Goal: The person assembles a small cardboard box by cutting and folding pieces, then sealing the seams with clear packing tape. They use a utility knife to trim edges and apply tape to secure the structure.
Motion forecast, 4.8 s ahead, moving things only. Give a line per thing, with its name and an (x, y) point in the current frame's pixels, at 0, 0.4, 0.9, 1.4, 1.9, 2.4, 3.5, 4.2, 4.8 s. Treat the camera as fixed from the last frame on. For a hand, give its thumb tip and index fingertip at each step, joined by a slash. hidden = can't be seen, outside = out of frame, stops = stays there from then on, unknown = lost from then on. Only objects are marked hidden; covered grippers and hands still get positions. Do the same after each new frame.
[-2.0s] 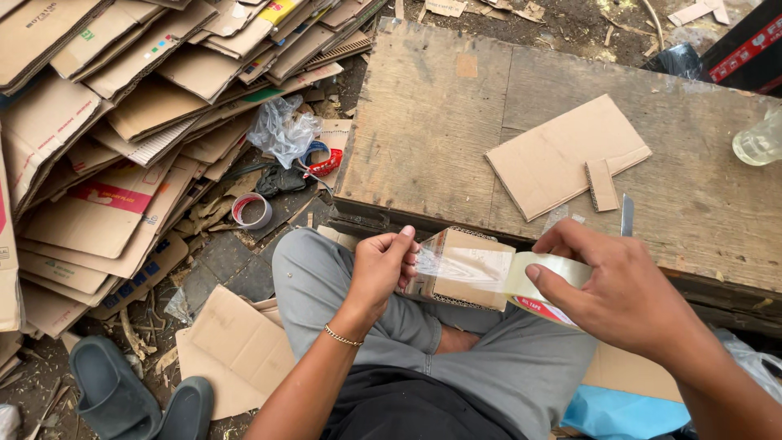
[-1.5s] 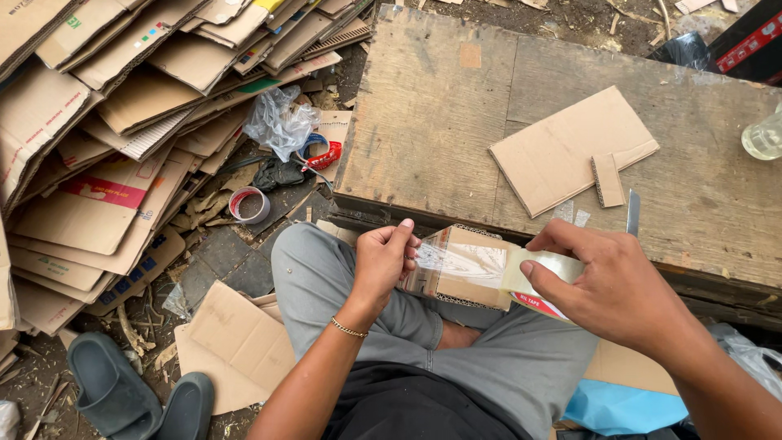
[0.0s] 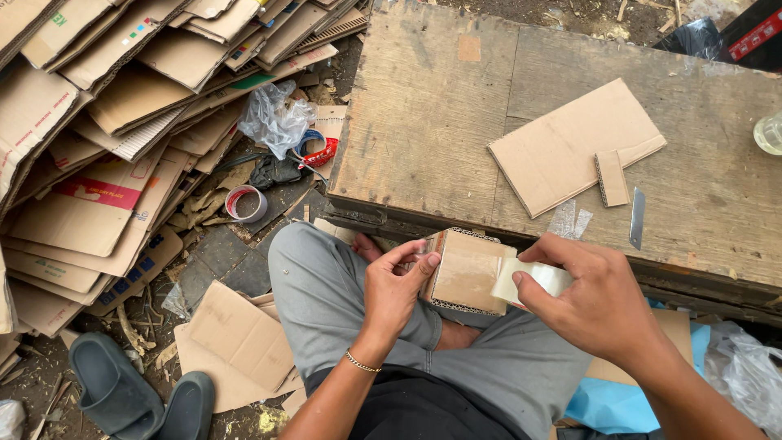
tall cardboard box: (464, 271) (462, 270) (474, 272) (495, 293) (479, 298) (520, 334) (530, 100) (569, 44) (568, 24)
clear packing tape roll: (535, 284) (536, 284) (539, 288) (538, 300) (533, 299) (642, 315) outside (675, 26) (648, 46)
left hand: (436, 256)/(424, 243) (431, 256)/(405, 235) (422, 279)/(425, 210) (446, 334)/(450, 220) (460, 327)/(442, 225) (487, 350)/(447, 189) (499, 102)/outside (543, 154)/outside (509, 171)/outside
right hand: (519, 280)/(531, 259) (520, 281)/(530, 260) (523, 283)/(536, 264) (523, 292)/(537, 276) (522, 291)/(532, 271) (599, 270)/(610, 237) outside outside outside/(616, 36)

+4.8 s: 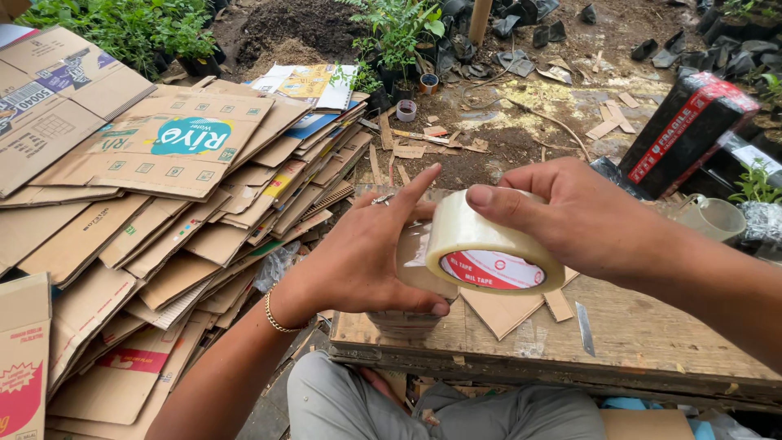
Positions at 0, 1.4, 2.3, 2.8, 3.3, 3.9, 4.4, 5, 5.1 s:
tall cardboard box: (413, 281) (420, 276) (434, 241) (426, 244) (424, 246) (428, 237) stops
clear packing tape roll: (494, 244) (518, 298) (435, 322) (436, 325) (432, 326) (438, 326) stops
left hand: (443, 315)/(429, 162) (441, 323)/(440, 189) (397, 265)/(476, 215) (389, 263)/(470, 215) (457, 183)/(437, 197) (523, 243)/(455, 226) (508, 246)/(460, 208) (487, 222)/(452, 195) (487, 235)/(451, 198)
right hand: (469, 198)/(482, 235) (511, 268)/(507, 288) (442, 310)/(435, 300) (432, 308)/(430, 301) (425, 306)/(429, 302) (436, 364)/(437, 328) (444, 339)/(445, 315) (598, 333)/(632, 366) (595, 336)/(628, 369)

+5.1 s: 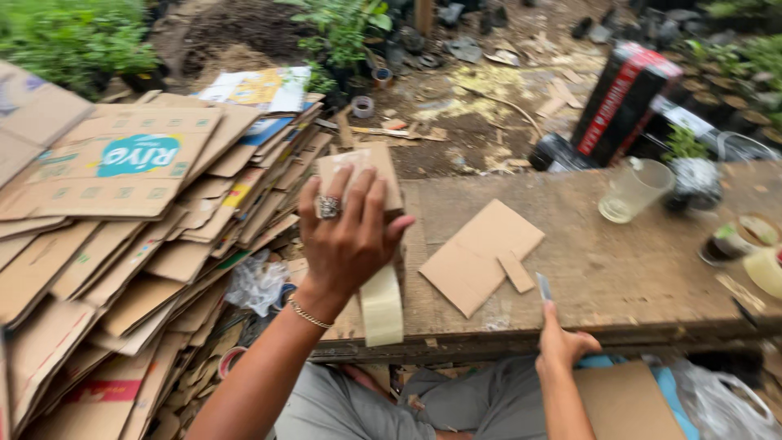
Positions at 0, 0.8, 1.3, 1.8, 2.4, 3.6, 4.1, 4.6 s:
clear packing tape roll: (381, 307) (391, 318) (386, 327) (383, 322) (373, 322) (383, 322) (377, 326) (377, 329)
utility knife blade: (545, 291) (477, 287) (399, 264) (398, 257) (408, 257) (392, 266) (450, 290) (434, 309)
left hand: (412, 211)/(378, 180) (389, 295)/(370, 271) (379, 292)/(390, 276) (379, 291)/(388, 273) (370, 285)/(383, 273) (379, 287)/(388, 276) (376, 292)/(389, 280) (376, 295)/(390, 281)
right hand: (548, 304)/(580, 330) (499, 299)/(501, 289) (433, 269)/(410, 258) (438, 268)/(406, 252) (447, 265)/(418, 251) (426, 286)/(402, 261) (468, 290)/(466, 284) (432, 268)/(444, 244)

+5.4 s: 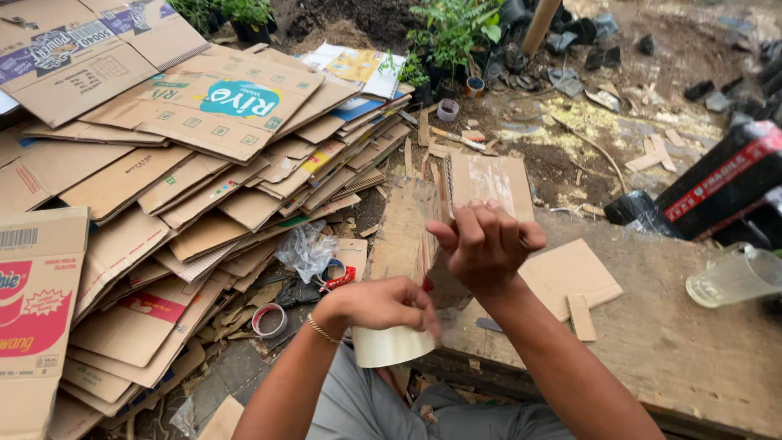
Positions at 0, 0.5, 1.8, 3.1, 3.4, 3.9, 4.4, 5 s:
tall cardboard box: (474, 226) (464, 237) (464, 237) (462, 231) (463, 240) (455, 242) (462, 234) (467, 234)
clear packing tape roll: (393, 341) (410, 352) (578, 255) (574, 180) (576, 186) (570, 186) (570, 190) (579, 194)
left hand: (415, 327)/(431, 336) (408, 336)/(419, 316) (408, 221)/(417, 230) (430, 193)/(433, 208) (437, 208)/(425, 238) (438, 183)/(434, 129) (499, 236)/(431, 118) (516, 252)/(513, 121)
right hand: (432, 224)/(461, 211) (478, 291)/(502, 260) (574, 215)/(581, 225) (533, 137)/(550, 144) (536, 144)/(555, 151) (535, 143)/(548, 151) (534, 149)/(553, 154) (548, 150)/(563, 185)

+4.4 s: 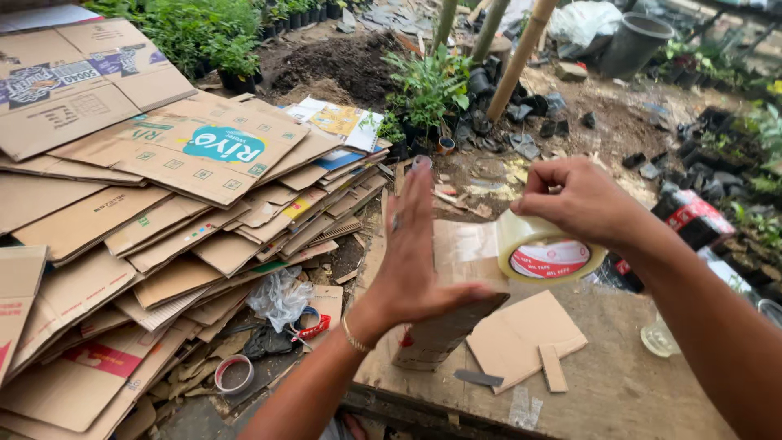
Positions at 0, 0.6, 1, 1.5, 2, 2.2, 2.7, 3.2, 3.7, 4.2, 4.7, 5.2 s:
tall cardboard box: (450, 291) (455, 285) (474, 283) (475, 286) (474, 303) (474, 305) (479, 300) (498, 311) (515, 287) (517, 270) (509, 284) (515, 316)
clear packing tape roll: (550, 248) (555, 256) (600, 303) (525, 330) (496, 381) (480, 386) (472, 359) (474, 356) (450, 382) (444, 386) (460, 371) (460, 371)
left hand: (487, 295)/(421, 176) (502, 310)/(496, 180) (508, 319)/(510, 228) (497, 336)/(500, 237) (450, 340)/(535, 282) (433, 324)/(537, 291) (559, 242)/(507, 223) (583, 289)/(528, 241) (585, 322)/(527, 276) (576, 315)/(531, 267) (567, 302)/(521, 271) (520, 293)/(529, 263)
right hand: (515, 207)/(532, 212) (529, 210)/(543, 241) (570, 263)/(579, 282) (536, 299)/(522, 301) (528, 363)/(519, 369) (507, 376)/(497, 373) (481, 366)/(482, 353) (486, 371)/(482, 352) (445, 422)/(469, 376) (451, 385)/(454, 363) (491, 381)/(494, 363) (493, 378)/(498, 370)

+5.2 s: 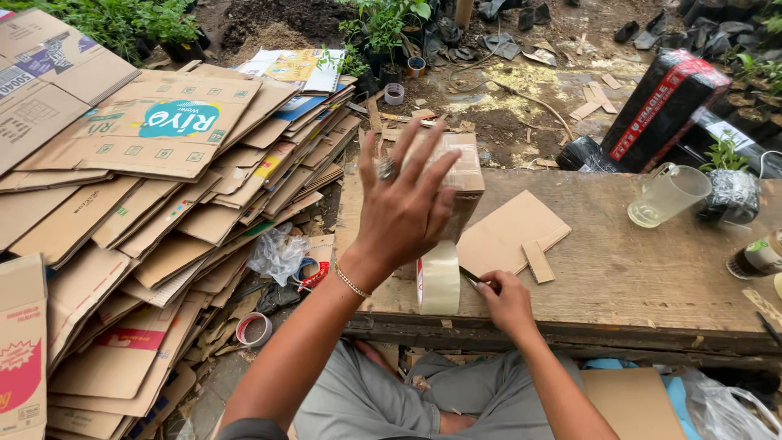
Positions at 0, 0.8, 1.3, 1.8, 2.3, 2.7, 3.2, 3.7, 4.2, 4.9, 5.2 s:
tall cardboard box: (437, 202) (437, 202) (437, 202) (437, 202) (437, 202) (408, 214) (421, 200) (367, 186) (428, 264) (432, 263) (401, 254)
clear packing tape roll: (439, 280) (437, 291) (435, 293) (427, 296) (407, 324) (386, 342) (337, 353) (308, 376) (407, 412) (367, 382) (348, 392)
utility knife blade: (474, 277) (454, 237) (454, 238) (481, 226) (488, 295) (481, 294) stops
left hand: (449, 186)/(451, 154) (440, 265)/(435, 249) (438, 265)/(434, 251) (430, 267)/(427, 253) (409, 298)/(412, 281) (382, 315)/(384, 296) (325, 326)/(328, 312) (304, 371)/(288, 355) (395, 417)/(391, 384) (349, 375)/(340, 354) (328, 385)/(319, 368)
right hand: (480, 284)/(484, 277) (485, 249)/(473, 237) (491, 255)/(468, 239) (511, 245)/(495, 230) (498, 283)/(501, 267) (427, 162)/(435, 142) (403, 222)/(479, 190) (381, 246)/(412, 189) (459, 268)/(393, 253) (449, 279)/(406, 258) (416, 266)/(366, 278)

